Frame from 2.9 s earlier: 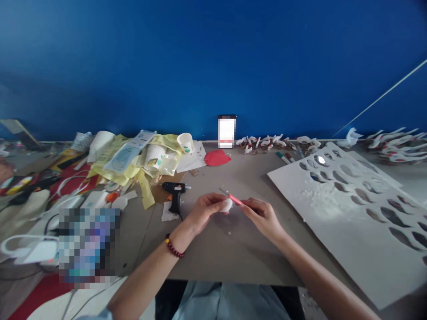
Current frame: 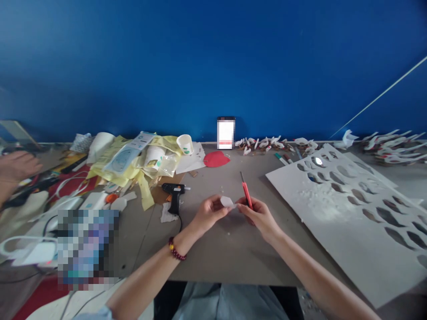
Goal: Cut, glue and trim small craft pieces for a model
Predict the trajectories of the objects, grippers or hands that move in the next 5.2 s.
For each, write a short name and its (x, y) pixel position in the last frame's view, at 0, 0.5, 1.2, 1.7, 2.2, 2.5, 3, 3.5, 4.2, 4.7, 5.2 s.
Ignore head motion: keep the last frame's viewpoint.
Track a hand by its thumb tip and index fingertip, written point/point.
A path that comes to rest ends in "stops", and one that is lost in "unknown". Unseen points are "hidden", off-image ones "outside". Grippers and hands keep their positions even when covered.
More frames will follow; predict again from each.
red utility knife: (248, 196) (244, 199) (245, 203) (241, 208) stops
small white foam piece: (228, 202) (226, 199) (217, 195) stops
left hand: (233, 209)/(229, 203) (228, 203)/(222, 194) (217, 200)/(219, 198) (218, 205)/(222, 204) stops
right hand: (237, 204)/(236, 206) (236, 205)/(234, 205) (251, 209)/(241, 197) (251, 215)/(241, 207) (252, 210)/(244, 205) (251, 209)/(243, 206) (249, 211)/(241, 207) (249, 212)/(241, 209) stops

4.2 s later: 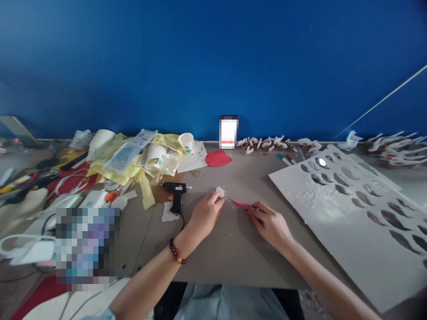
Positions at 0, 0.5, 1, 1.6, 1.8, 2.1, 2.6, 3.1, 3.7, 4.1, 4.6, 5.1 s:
red utility knife: (245, 206) (245, 207) (244, 207) (245, 208) (245, 208) (245, 208) (249, 210) (253, 206) (248, 193) (247, 193) (254, 188) (261, 183)
small white foam piece: (220, 193) (220, 192) (220, 192) (220, 192) (220, 193) (220, 192) (220, 192) (222, 194) (234, 203) (233, 204) (230, 202) (226, 199)
left hand: (220, 205)/(225, 203) (220, 205)/(225, 203) (219, 206)/(225, 203) (219, 205)/(225, 203) (219, 206)/(225, 203) (217, 206)/(225, 203) (219, 205)/(225, 203) (222, 201)/(224, 191) (230, 207)/(234, 199) (230, 207)/(235, 200) (231, 207)/(231, 197) (230, 204)/(226, 196)
right hand: (252, 212)/(244, 210) (251, 213)/(245, 214) (251, 214)/(245, 212) (251, 215)/(245, 213) (251, 215)/(245, 213) (250, 215)/(245, 212) (255, 214)/(248, 210) (256, 211)/(251, 205) (241, 203)/(240, 204) (240, 204)/(240, 210) (245, 197)/(245, 201) (252, 192)/(253, 195)

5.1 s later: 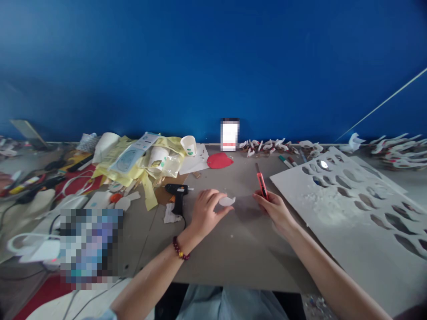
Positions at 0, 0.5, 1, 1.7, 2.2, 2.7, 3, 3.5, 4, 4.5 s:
red utility knife: (262, 185) (262, 186) (266, 186) (264, 187) (263, 189) (254, 195) (244, 198) (250, 190) (250, 195) (246, 201)
small white foam piece: (227, 201) (226, 200) (228, 199) (227, 198) (226, 200) (223, 201) (223, 202) (223, 198) (222, 194) (225, 194)
left hand: (231, 206)/(227, 197) (231, 205)/(224, 191) (227, 203)/(227, 190) (226, 203)/(227, 190) (229, 204)/(227, 196) (223, 205)/(223, 196) (226, 205)/(226, 198) (236, 222)/(238, 211) (234, 215)/(234, 200) (232, 210)/(230, 195)
right hand: (253, 194)/(254, 197) (254, 195)/(255, 198) (256, 193)/(255, 195) (251, 196)/(251, 193) (251, 197)/(250, 196) (245, 203)/(244, 204) (243, 204)/(240, 203) (249, 197)/(246, 195) (252, 201)/(245, 188) (252, 209)/(241, 192)

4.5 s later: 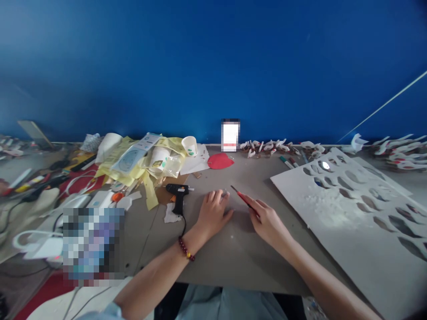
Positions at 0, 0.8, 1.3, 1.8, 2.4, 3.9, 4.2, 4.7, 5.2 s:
left hand: (232, 210)/(230, 196) (232, 209)/(228, 197) (232, 209)/(228, 196) (232, 209)/(228, 196) (231, 207)/(229, 196) (229, 207)/(229, 196) (228, 206)/(229, 195) (230, 210)/(233, 200) (233, 210)/(236, 204)
right hand: (252, 209)/(241, 192) (251, 214)/(237, 197) (250, 214)/(237, 197) (251, 214)/(238, 197) (251, 214)/(238, 197) (252, 220)/(239, 202) (254, 220)/(241, 203) (250, 208)/(245, 196) (248, 207)/(244, 200)

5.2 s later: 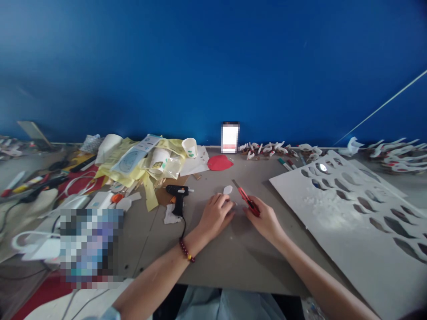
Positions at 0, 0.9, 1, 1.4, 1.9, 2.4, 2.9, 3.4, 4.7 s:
red utility knife: (248, 200) (241, 208) (241, 208) (244, 200) (263, 197) (263, 200) (262, 202) (249, 198) (251, 198)
small white foam piece: (228, 189) (228, 189) (228, 189) (228, 189) (228, 189) (228, 190) (225, 194) (226, 206) hidden
left hand: (233, 211)/(236, 206) (231, 211)/(236, 210) (232, 211)/(236, 210) (231, 207)/(230, 209) (223, 200)/(222, 204) (224, 203)/(231, 195) (226, 201)/(229, 187) (234, 211)/(227, 201) (219, 195)/(219, 185)
right hand: (247, 209)/(244, 202) (240, 212)/(240, 215) (241, 212)/(240, 216) (241, 208)/(242, 211) (257, 196)/(260, 203) (256, 196)/(260, 204) (255, 198)/(258, 205) (247, 206)/(244, 206) (255, 203)/(246, 193)

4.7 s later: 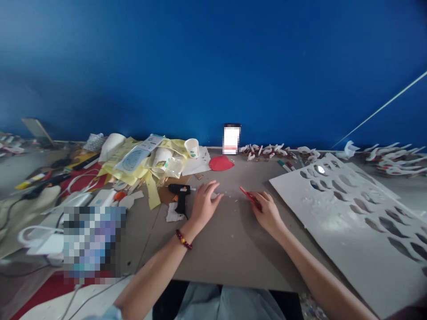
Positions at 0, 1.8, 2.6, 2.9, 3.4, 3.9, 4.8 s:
red utility knife: (251, 197) (260, 203) stops
large white foam sheet with cutouts: (355, 222) (389, 177) (348, 219) stops
sandpaper scrap: (174, 212) (174, 212) (174, 212) (171, 217) (159, 212) (206, 200) (230, 193)
left hand: (220, 194)/(220, 185) (217, 201)/(223, 190) (228, 208)/(232, 201) (226, 211)/(234, 199) (229, 210)/(234, 200) (230, 211)/(230, 206) (226, 198)/(224, 189)
right hand: (255, 203)/(246, 193) (393, 204)/(383, 180) (195, 182)/(188, 183) (168, 220)/(168, 206) (159, 224)/(162, 224) (225, 191)/(223, 196) (238, 198)/(238, 186)

